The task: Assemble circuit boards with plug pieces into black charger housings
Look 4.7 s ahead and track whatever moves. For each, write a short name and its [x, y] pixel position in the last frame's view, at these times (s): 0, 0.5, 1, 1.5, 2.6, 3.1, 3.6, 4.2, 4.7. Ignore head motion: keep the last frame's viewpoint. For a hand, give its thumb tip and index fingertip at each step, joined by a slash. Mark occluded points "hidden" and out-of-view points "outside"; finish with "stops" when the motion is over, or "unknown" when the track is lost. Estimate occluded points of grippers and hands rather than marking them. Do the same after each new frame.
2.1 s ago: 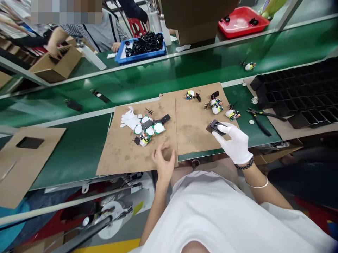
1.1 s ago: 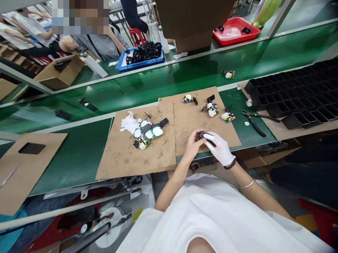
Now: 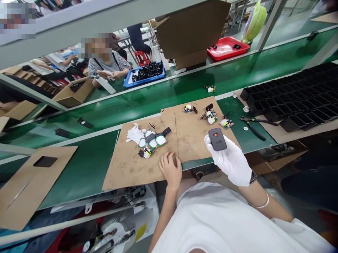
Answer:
assembled black charger: [217, 139] [200, 134] [159, 126] [112, 116] stops
green circuit board with black plug piece: [211, 89] [211, 89] [211, 89] [188, 91] [191, 122] [191, 122] [191, 122] hidden hidden
black charger housing: hidden hidden hidden hidden hidden hidden [210, 143] [182, 145] [182, 143]
black charger housing: hidden hidden hidden hidden hidden hidden [216, 135] [180, 137] [182, 137]
row of black charger housings: hidden hidden hidden hidden hidden hidden [225, 121] [204, 126] [191, 128]
left hand: [176, 158]/[175, 154] [176, 158]/[176, 154] [175, 161]/[177, 156] [175, 161]/[178, 157] [177, 159]/[179, 157] [177, 159]/[179, 157] [177, 160]/[179, 158] [177, 159]/[179, 156] [187, 146]/[178, 138]
right hand: [220, 136]/[212, 133] [211, 135]/[206, 132] [173, 92]/[175, 89] [189, 97]/[190, 96] [300, 121]/[320, 103] [296, 120]/[306, 107] [213, 138]/[216, 122] [179, 134]/[183, 123] unknown

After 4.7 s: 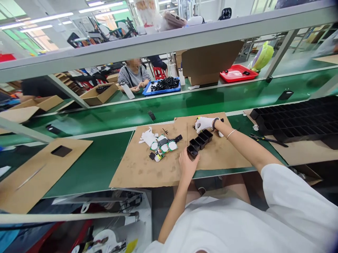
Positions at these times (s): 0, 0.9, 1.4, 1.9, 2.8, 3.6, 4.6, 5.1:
green circuit board with black plug piece: hidden [229, 114] [240, 151] [244, 158] [230, 164] [208, 159] [211, 168] [211, 169]
black charger housing: [192, 152] [189, 154] [214, 157] [217, 162] [216, 163] [197, 161] [202, 169] [202, 173]
left hand: [197, 155]/[188, 147] [197, 154]/[186, 149] [221, 163]/[212, 147] [228, 174]/[214, 152] [228, 174]/[219, 149] [208, 170]/[200, 147] [216, 180]/[205, 153] [212, 181]/[204, 157]

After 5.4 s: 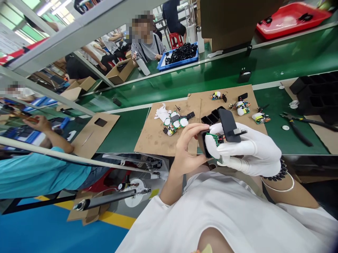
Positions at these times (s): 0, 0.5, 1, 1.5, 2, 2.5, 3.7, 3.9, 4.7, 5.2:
green circuit board with black plug piece: [217, 145] [217, 145] [215, 147] [219, 147] [221, 147] [222, 149] [217, 145] [216, 144] [232, 134] [233, 133]
black charger housing: [204, 143] [207, 143] [206, 144] [208, 144] [209, 144] [210, 145] [209, 146] [209, 143] [230, 135] [231, 135]
left hand: [217, 156]/[209, 129] [221, 159]/[212, 130] [216, 156]/[210, 130] [219, 160]/[212, 130] [223, 160]/[216, 131] [223, 161]/[216, 131] [218, 154]/[216, 132] [220, 152]/[215, 130] [230, 147]/[225, 132] [238, 142]/[229, 128]

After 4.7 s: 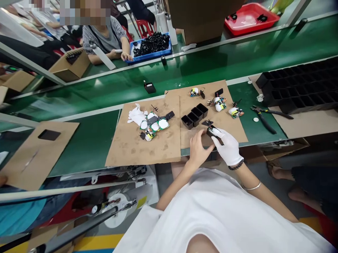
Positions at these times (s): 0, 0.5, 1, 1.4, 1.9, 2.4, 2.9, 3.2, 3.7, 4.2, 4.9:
green circuit board with black plug piece: [212, 131] [214, 130] [217, 137] hidden hidden hidden hidden hidden hidden hidden hidden
black charger housing: [211, 132] [212, 132] [216, 137] [213, 133] [215, 133] [216, 131] [219, 131] [217, 131] stops
left hand: [212, 144]/[206, 130] [218, 138]/[209, 125] [220, 147]/[216, 130] [219, 136]/[212, 129] [217, 138]/[211, 126] [213, 142]/[212, 128] [199, 146]/[196, 138] [219, 134]/[217, 124] [222, 134]/[218, 128] [220, 135]/[219, 130] [219, 134]/[220, 129]
right hand: [213, 137]/[211, 129] [224, 124]/[220, 113] [220, 132]/[216, 124] [215, 131]/[216, 131] [214, 131]/[214, 130] [217, 135]/[215, 129] [219, 133]/[218, 129] [217, 136]/[216, 131] stops

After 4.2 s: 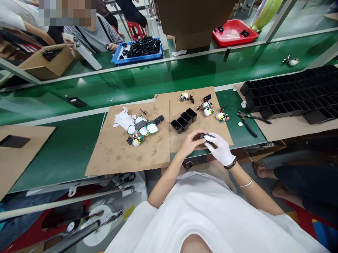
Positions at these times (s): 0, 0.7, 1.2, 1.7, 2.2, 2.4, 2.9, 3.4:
black charger housing: [206, 138] [205, 137] [206, 137] [207, 138] [207, 138] [206, 137] [210, 134] [215, 133]
left hand: [207, 140]/[207, 134] [207, 138]/[208, 133] [208, 139]/[207, 133] [195, 145]/[191, 135] [204, 132]/[207, 133] [203, 132]/[207, 133] [197, 136]/[197, 136] [198, 140]/[200, 141]
right hand: [205, 142]/[202, 137] [205, 141]/[203, 136] [205, 141]/[202, 137] [206, 143]/[204, 139] [204, 142]/[202, 138] [204, 142]/[201, 137] [212, 133]/[213, 130] [219, 134]/[216, 124]

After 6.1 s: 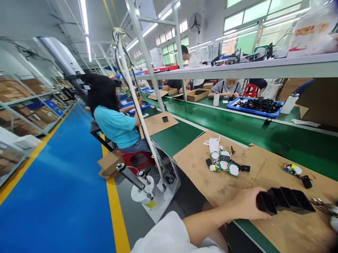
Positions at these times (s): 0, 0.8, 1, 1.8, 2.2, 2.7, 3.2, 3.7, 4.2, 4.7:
black charger housing: [266, 203] [277, 218] [304, 247] outside outside outside outside outside outside outside
left hand: [277, 224]/[271, 192] outside/[278, 207] outside/[301, 228] outside outside outside outside outside outside outside

